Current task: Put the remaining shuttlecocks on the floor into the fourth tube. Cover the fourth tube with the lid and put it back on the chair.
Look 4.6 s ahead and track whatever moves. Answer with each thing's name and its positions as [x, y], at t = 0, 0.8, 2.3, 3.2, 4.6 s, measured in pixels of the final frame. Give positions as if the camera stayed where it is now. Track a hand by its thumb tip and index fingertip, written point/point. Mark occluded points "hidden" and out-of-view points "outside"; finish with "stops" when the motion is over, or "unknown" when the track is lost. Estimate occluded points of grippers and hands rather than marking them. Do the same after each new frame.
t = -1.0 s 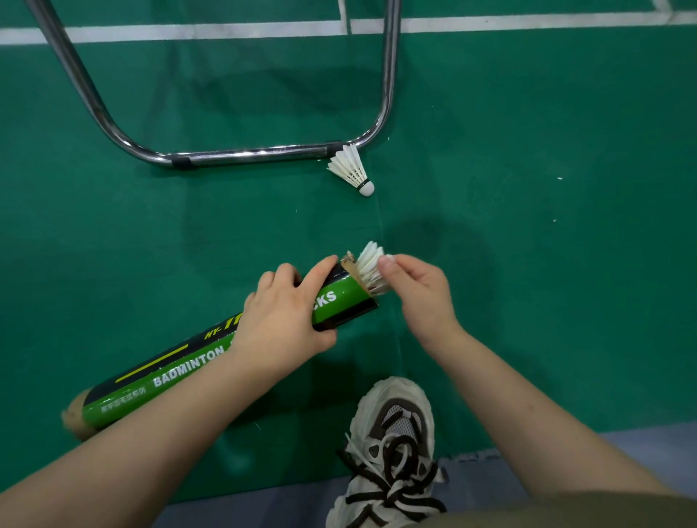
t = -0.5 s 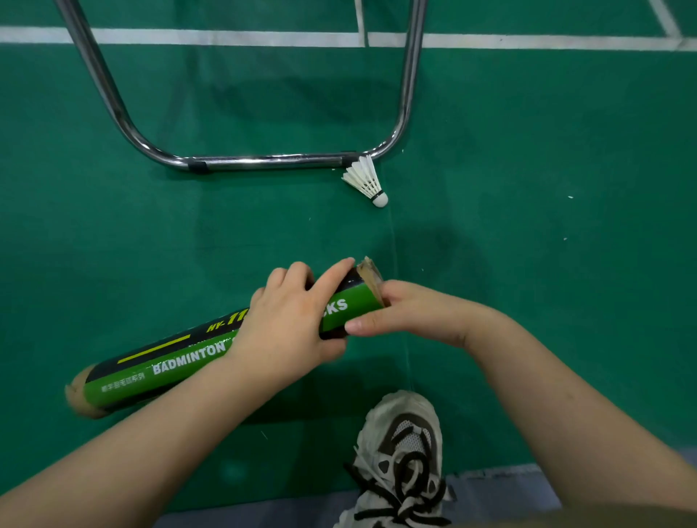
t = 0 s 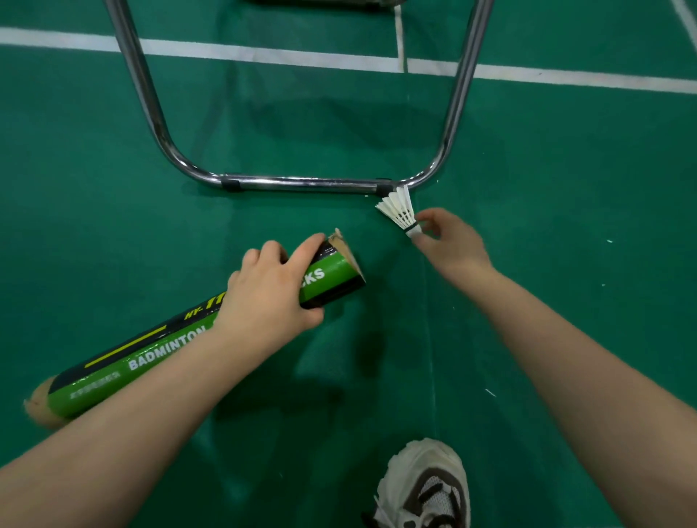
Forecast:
green and black shuttlecock tube: [202, 332] [197, 321] [5, 126] outside hidden
left hand: [324, 302]/[320, 225] [318, 288]/[310, 216] outside outside unknown
right hand: [414, 233]/[412, 219] [403, 189]/[401, 197] unknown

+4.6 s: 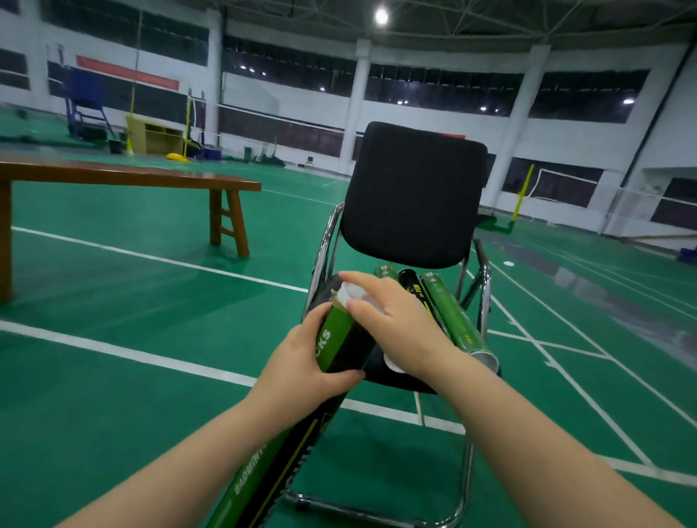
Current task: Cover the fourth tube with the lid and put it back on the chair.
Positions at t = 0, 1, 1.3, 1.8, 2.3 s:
green and black shuttlecock tube: [292, 425] [255, 403] [304, 322] [383, 244] [371, 300]
white plastic tube lid: [353, 295] [365, 373] [360, 331] [398, 284] [349, 342]
left hand: [365, 370]/[341, 300] [342, 422]/[350, 332] [349, 363]/[354, 282] [389, 271]/[384, 226] [367, 305]/[377, 304]
right hand: [345, 296]/[334, 268] [342, 407]/[339, 326] [339, 356]/[349, 289] [394, 296]/[404, 253] [356, 348]/[353, 324]

